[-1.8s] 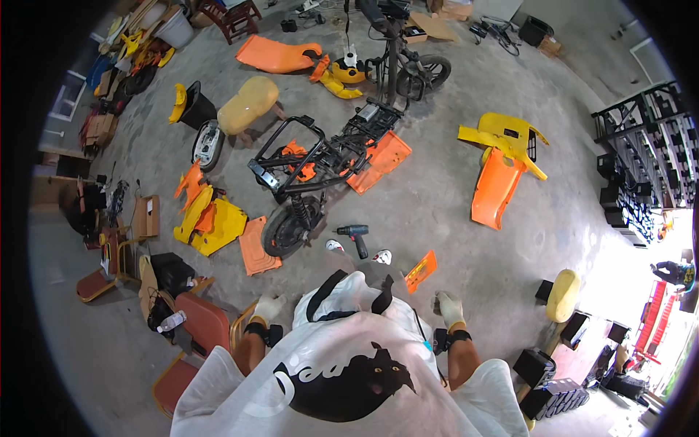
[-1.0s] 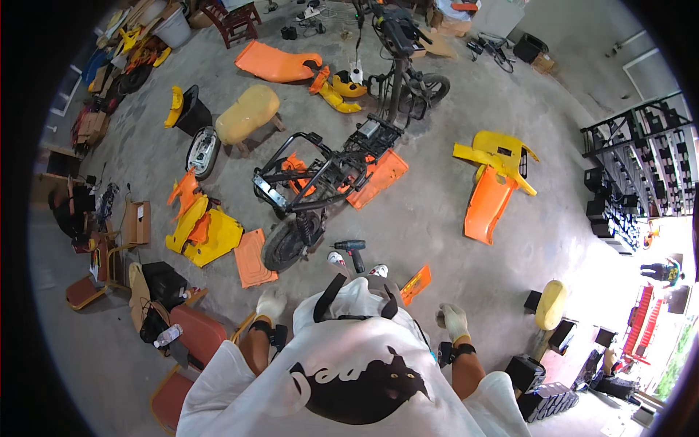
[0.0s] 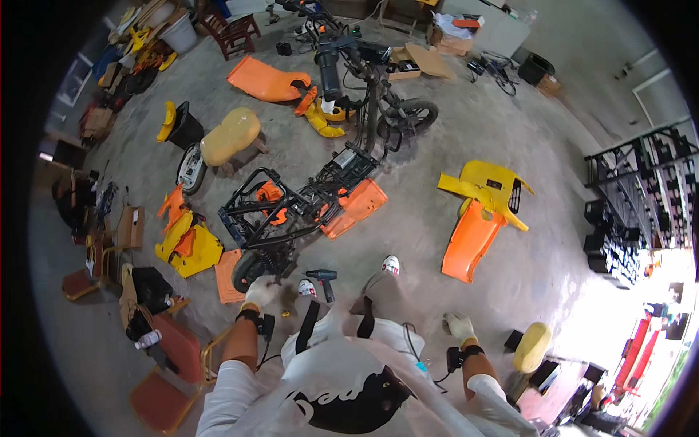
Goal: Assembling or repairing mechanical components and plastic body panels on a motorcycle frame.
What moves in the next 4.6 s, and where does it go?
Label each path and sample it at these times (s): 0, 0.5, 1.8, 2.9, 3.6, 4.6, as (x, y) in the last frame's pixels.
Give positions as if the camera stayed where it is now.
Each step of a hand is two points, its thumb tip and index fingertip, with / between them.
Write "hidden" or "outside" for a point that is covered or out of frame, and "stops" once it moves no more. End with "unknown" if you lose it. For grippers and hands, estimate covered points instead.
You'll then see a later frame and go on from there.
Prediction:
left hand: (276, 285)/(273, 278) (315, 289)/(305, 278) (279, 228)/(266, 217) unknown
right hand: (448, 315)/(443, 316) (461, 267)/(458, 269) (440, 235)/(440, 239) (391, 199)/(394, 196) (387, 201)/(388, 199) (371, 212)/(369, 210)

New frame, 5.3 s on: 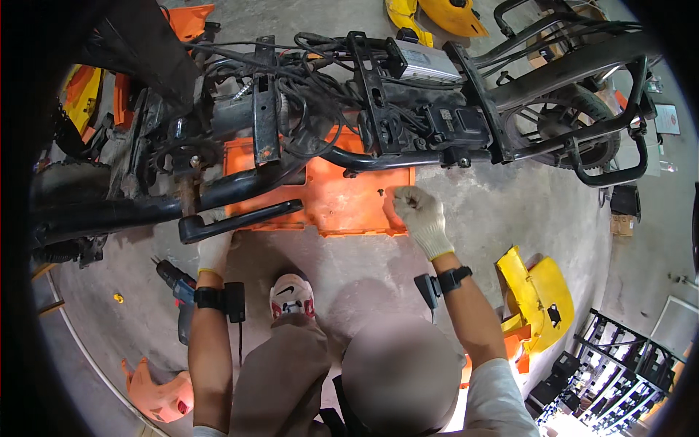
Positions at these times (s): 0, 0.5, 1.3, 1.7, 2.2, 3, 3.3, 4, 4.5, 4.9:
orange plastic underbody panel: (325, 192) (327, 194) (323, 194) (324, 194) (337, 189) (302, 143) (314, 142) (325, 145) (322, 156) (326, 160)
small dark screw: (381, 192) (376, 188) (392, 258) (391, 272) stops
left hand: (235, 216)/(230, 219) (236, 216)/(233, 223) (231, 217)/(225, 219) (230, 224)/(228, 219) (234, 228)/(230, 225) (212, 173)/(221, 160) (216, 189)/(220, 176) (198, 195)/(205, 181) (182, 200)/(203, 185) (169, 195)/(188, 174)
right hand: (396, 203)/(396, 194) (379, 193)/(382, 187) (386, 260)/(391, 253) (418, 233)/(417, 228) (423, 201)/(420, 195) (436, 157)/(428, 160) (448, 156)/(437, 148) (455, 152)/(432, 143) (465, 158)/(438, 151) (465, 159)/(438, 151)

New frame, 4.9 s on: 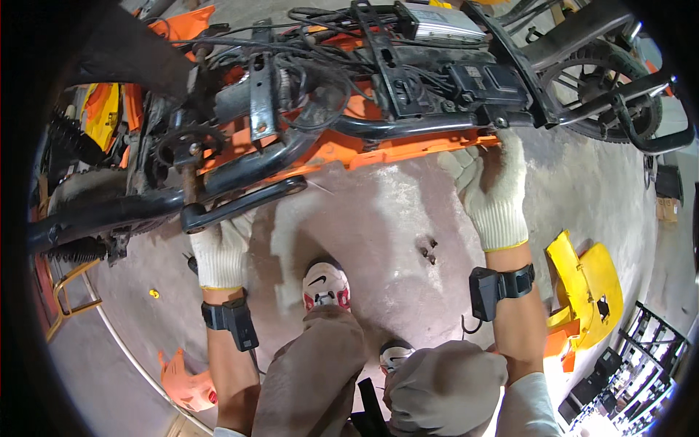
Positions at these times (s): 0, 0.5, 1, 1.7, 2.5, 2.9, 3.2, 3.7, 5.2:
orange plastic underbody panel: (352, 140) (340, 134) (302, 138) (353, 129) (356, 135) (350, 135) (355, 133) (353, 137) (367, 150)
small dark screw: (434, 244) (434, 244) (434, 244) (434, 244) (434, 244) (434, 244) (434, 244) (433, 233) (484, 142)
left hand: (189, 190)/(207, 167) (201, 179)/(213, 158) (185, 167)/(204, 148) (184, 166)/(200, 151) (205, 191)/(242, 170) (321, 145)/(333, 147) (327, 154)/(338, 152) (306, 222)/(312, 220) (340, 155)/(384, 169)
right hand: (504, 128)/(473, 121) (507, 125)/(472, 116) (515, 118)/(482, 106) (517, 129)/(468, 114) (512, 134)/(458, 119) (514, 136)/(456, 120) (489, 167)/(459, 165) (426, 242)/(434, 242) (483, 148)/(471, 146)

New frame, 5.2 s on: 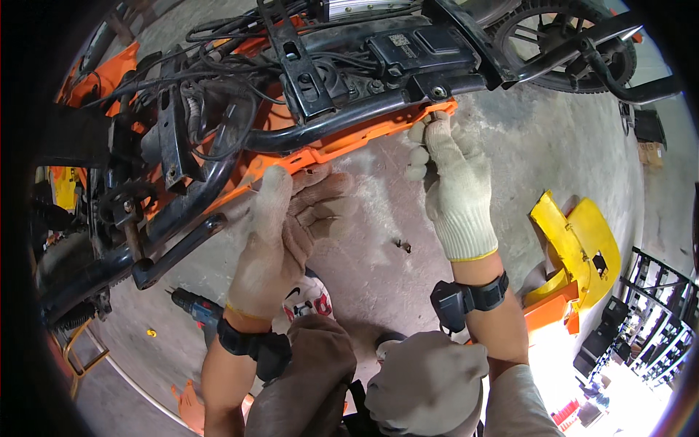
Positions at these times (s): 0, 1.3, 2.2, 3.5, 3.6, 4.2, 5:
orange plastic underbody panel: (311, 151) (304, 151) (299, 157) (281, 156) stops
small dark screw: (400, 244) (400, 244) (400, 244) (400, 244) (400, 244) (409, 244) (325, 173)
left hand: (267, 172)/(325, 171) (270, 169)/(301, 159) (258, 268)/(264, 256) (186, 316)/(169, 313) (185, 317)/(165, 316) (198, 315)/(186, 311) (197, 314)/(185, 311)
right hand: (434, 123)/(421, 124) (435, 119)/(422, 138) (448, 110)/(415, 143) (457, 104)/(432, 124) (458, 105)/(433, 123) (409, 255)/(420, 243) (326, 193)/(330, 170)

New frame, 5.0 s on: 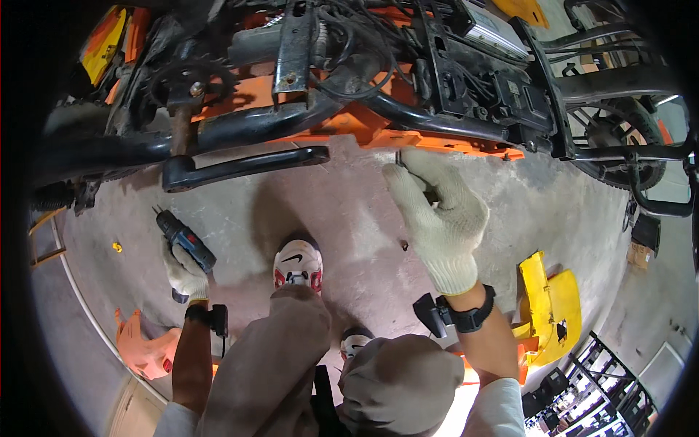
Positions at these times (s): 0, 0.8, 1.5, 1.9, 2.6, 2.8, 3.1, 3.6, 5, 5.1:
orange plastic underbody panel: (366, 126) (366, 126) (366, 126) (366, 126) (361, 127) (360, 126) (356, 127) (343, 125) (348, 127) (351, 125)
small dark screw: (398, 158) (398, 144) (401, 146) (401, 146) hidden hidden hidden hidden hidden hidden
left hand: (176, 245)/(163, 237) (177, 246)/(163, 238) (177, 247)/(164, 237) (177, 247)/(163, 238) (220, 246)/(220, 230) (269, 224)/(279, 203) (285, 164)/(305, 158) (251, 141)/(272, 131) (317, 147)/(326, 134) (331, 140)/(341, 135)
right hand: (392, 176)/(403, 158) (396, 163)/(404, 148) (400, 161)/(410, 151) (401, 158)/(420, 152) (392, 154)/(407, 150) (385, 152)/(396, 151) (389, 147)/(401, 147) (384, 154)/(399, 150) stops

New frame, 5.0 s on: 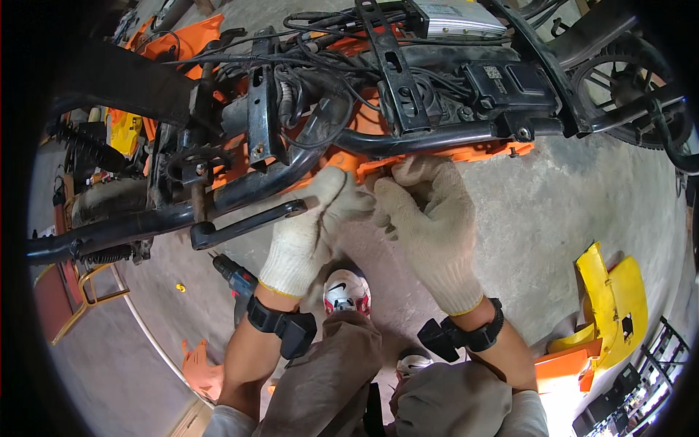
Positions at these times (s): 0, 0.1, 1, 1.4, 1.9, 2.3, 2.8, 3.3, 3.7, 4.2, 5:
orange plastic underbody panel: (352, 162) (353, 160) (355, 157) (352, 160) (366, 158) (364, 156) (365, 155) (361, 153) (362, 152) (360, 155) (362, 158)
left hand: (327, 186)/(337, 171) (338, 179)/(350, 170) (343, 170)/(352, 169) (348, 183)/(364, 174) (367, 184)/(359, 168) (364, 181)/(362, 162) (364, 193)/(364, 166) (364, 190)/(363, 169) (364, 189)/(367, 166) (365, 190)/(361, 167) (365, 193)/(362, 171)

